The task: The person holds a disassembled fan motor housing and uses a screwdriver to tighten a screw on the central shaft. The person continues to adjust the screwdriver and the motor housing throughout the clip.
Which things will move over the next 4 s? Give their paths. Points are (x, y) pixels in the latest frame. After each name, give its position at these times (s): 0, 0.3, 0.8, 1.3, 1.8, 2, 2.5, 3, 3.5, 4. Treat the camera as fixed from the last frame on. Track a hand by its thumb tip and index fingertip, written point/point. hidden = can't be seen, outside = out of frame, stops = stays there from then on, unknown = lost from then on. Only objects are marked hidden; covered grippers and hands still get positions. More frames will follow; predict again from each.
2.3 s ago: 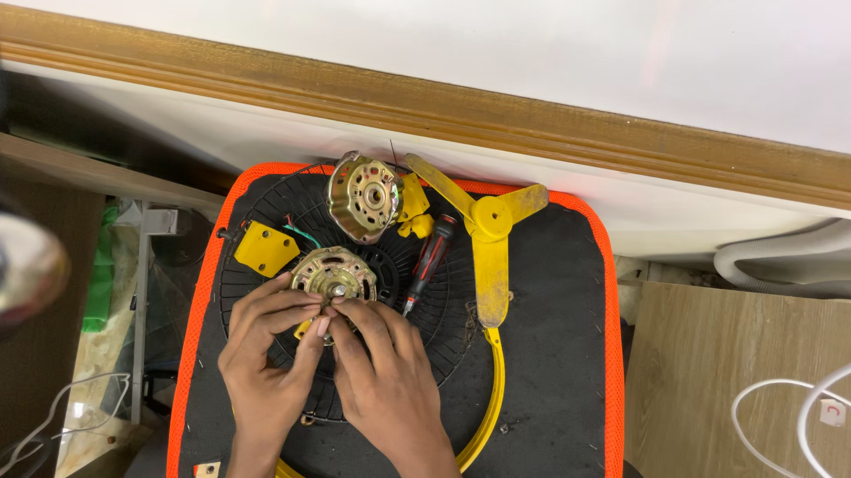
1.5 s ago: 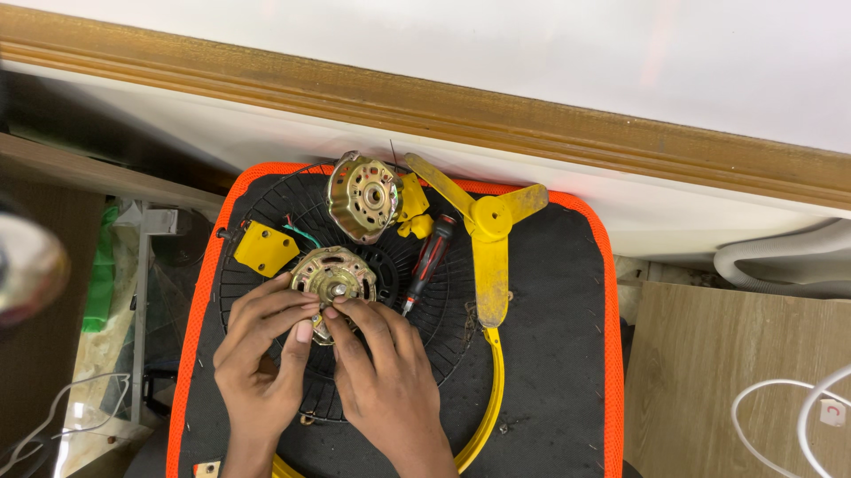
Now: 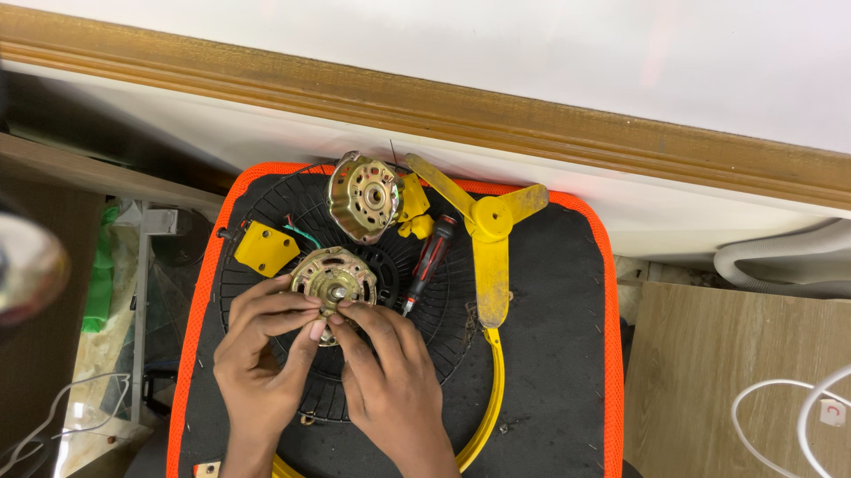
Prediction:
left hand: (323, 324)/(314, 312) (318, 319)/(327, 302) (331, 315)/(316, 309) (330, 315)/(321, 313) (301, 314)/(330, 303) (331, 317)/(326, 308) (323, 315)/(329, 302) (345, 325)/(323, 298) (344, 321)/(316, 312) (339, 315)/(318, 311)

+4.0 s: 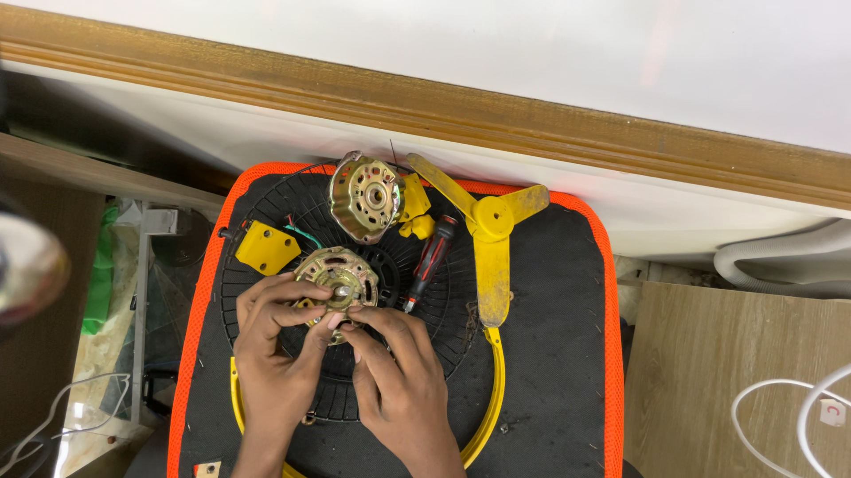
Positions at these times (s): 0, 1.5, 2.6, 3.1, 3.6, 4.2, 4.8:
small silver screw: hidden hidden hidden hidden (307, 342) (293, 324) (283, 314)
left hand: (340, 315)/(320, 311) (335, 314)/(341, 294) (346, 328)/(328, 324) (338, 332)/(337, 319) (334, 329)/(326, 314) (317, 302)/(301, 304) (307, 298)/(311, 283)
right hand: (360, 353)/(346, 327) (367, 352)/(355, 326) (355, 352)/(346, 329) (360, 351)/(347, 328) (347, 345)/(342, 327) (326, 330)/(324, 315) (314, 352)/(312, 309)

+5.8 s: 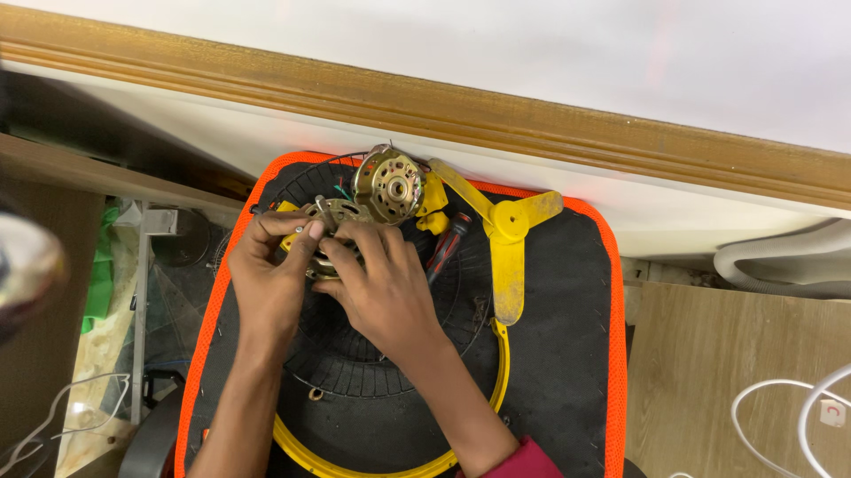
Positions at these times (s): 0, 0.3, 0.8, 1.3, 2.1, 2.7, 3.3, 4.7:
brass fan motor housing with shaft: (335, 236) (334, 236) (339, 231) (342, 224) (322, 252) (324, 243) (336, 231) (366, 199)
small silver screw: (299, 231) hidden hidden hidden (281, 281) (284, 267) (293, 262) (336, 216)
left hand: (317, 227)/(310, 227) (308, 225)/(317, 220) (320, 228)/(326, 218) (320, 226)/(328, 219) (289, 277)/(299, 268) (290, 263)/(300, 257) (306, 256)/(312, 250) (347, 215)/(351, 205)
right hand: (319, 291)/(326, 242) (314, 289)/(321, 238) (328, 280)/(331, 238) (341, 279)/(335, 235) (357, 344)/(327, 295) (354, 325)/(327, 280) (370, 325)/(339, 278) (383, 282)/(374, 229)

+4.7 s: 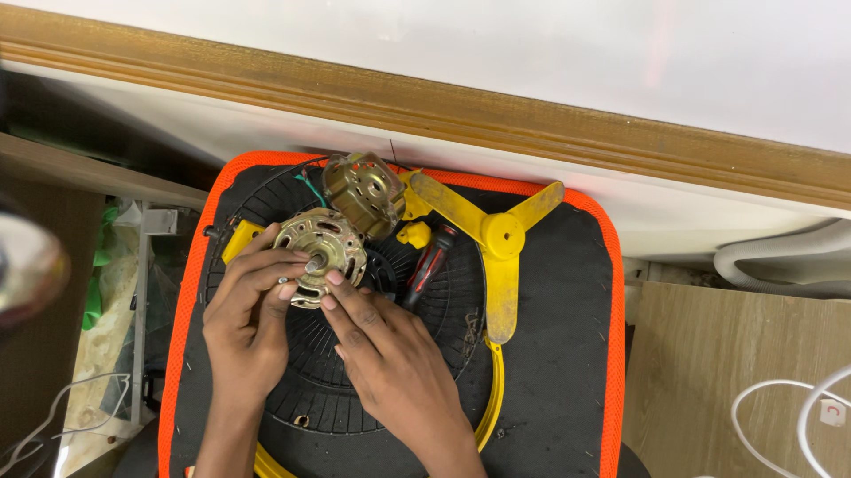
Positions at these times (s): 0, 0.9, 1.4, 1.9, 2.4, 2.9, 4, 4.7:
left hand: (296, 277)/(301, 266) (303, 272)/(308, 261) (308, 286)/(304, 276) (307, 291)/(303, 281) (308, 290)/(302, 282) (311, 289)/(303, 281) (312, 294)/(303, 278) (309, 287)/(307, 279)

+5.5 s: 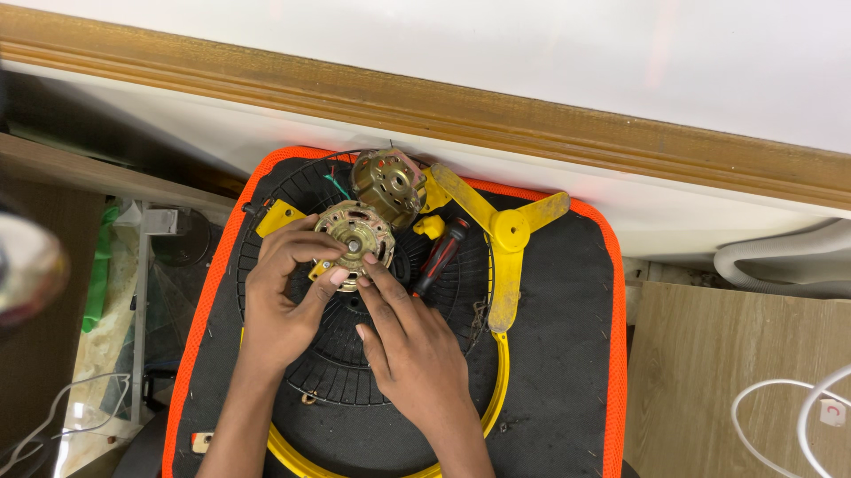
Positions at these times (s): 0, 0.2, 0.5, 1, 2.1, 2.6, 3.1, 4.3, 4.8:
left hand: (345, 271)/(335, 256) (342, 264)/(340, 257) (348, 268)/(334, 257) (345, 263)/(330, 256) (343, 268)/(330, 258) (341, 271)/(340, 254) (342, 271)/(340, 259) (345, 279)/(331, 238) (293, 252)/(315, 233)
right hand: (362, 330)/(366, 281) (362, 330)/(366, 281) (361, 329)/(365, 282) (362, 329)/(364, 282) (363, 328)/(365, 282) (363, 323)/(365, 283) (363, 325)/(364, 283) (359, 326)/(363, 281) (320, 274)/(342, 258)

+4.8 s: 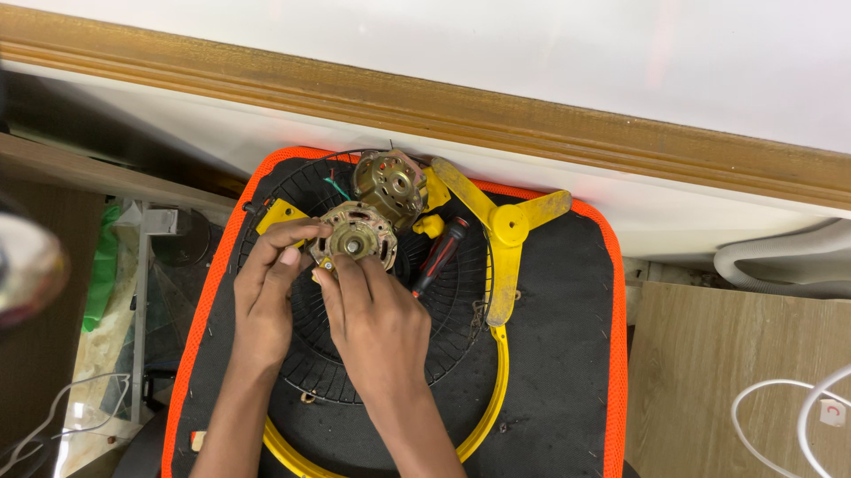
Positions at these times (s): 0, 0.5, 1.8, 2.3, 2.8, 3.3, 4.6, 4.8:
left hand: (293, 252)/(315, 233) (290, 248)/(321, 231) (297, 248)/(322, 237) (294, 247)/(325, 238) (294, 245)/(324, 237) (309, 251)/(329, 236) (336, 273)/(341, 253) (350, 269)/(335, 256)
right hand: (320, 273)/(341, 258) (319, 268)/(335, 261) (320, 266)/(332, 255) (322, 268)/(341, 248) (320, 270)/(340, 257) (324, 289)/(343, 244) (341, 330)/(359, 271) (340, 332)/(361, 274)

